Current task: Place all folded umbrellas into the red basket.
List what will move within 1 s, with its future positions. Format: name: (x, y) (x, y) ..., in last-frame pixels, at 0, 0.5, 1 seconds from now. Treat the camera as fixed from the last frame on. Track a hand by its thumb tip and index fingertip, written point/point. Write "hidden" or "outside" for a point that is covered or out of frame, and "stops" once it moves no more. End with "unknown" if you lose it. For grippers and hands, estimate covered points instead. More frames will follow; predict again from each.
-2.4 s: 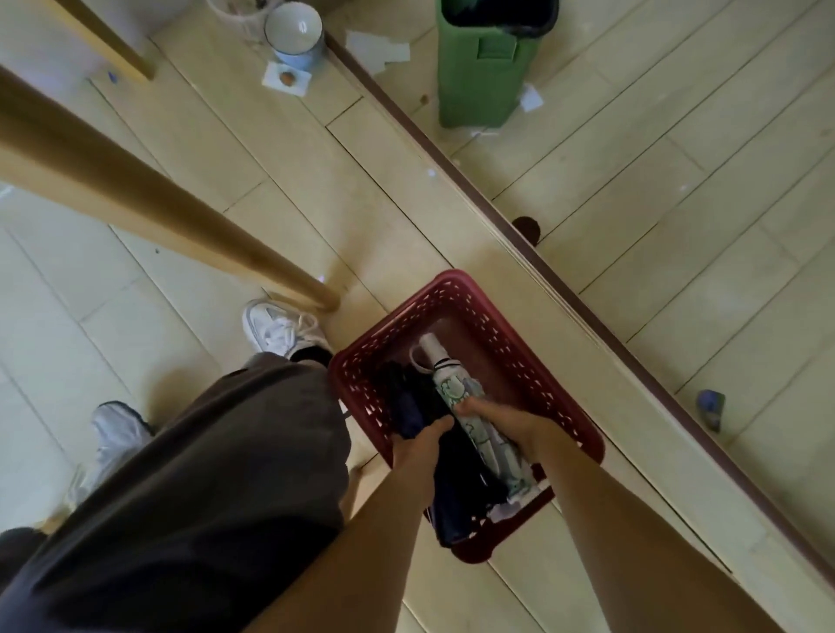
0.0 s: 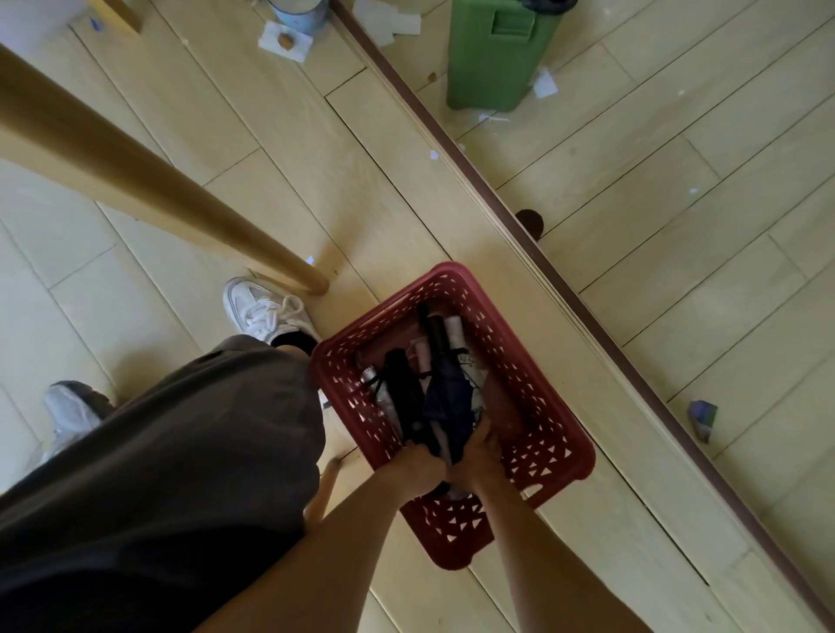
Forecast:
left hand: (407, 473)/(411, 484) (429, 479)/(430, 476) (430, 458)/(416, 422)
right hand: (436, 477)/(488, 415) (445, 441)/(480, 396) (451, 459)/(489, 391)

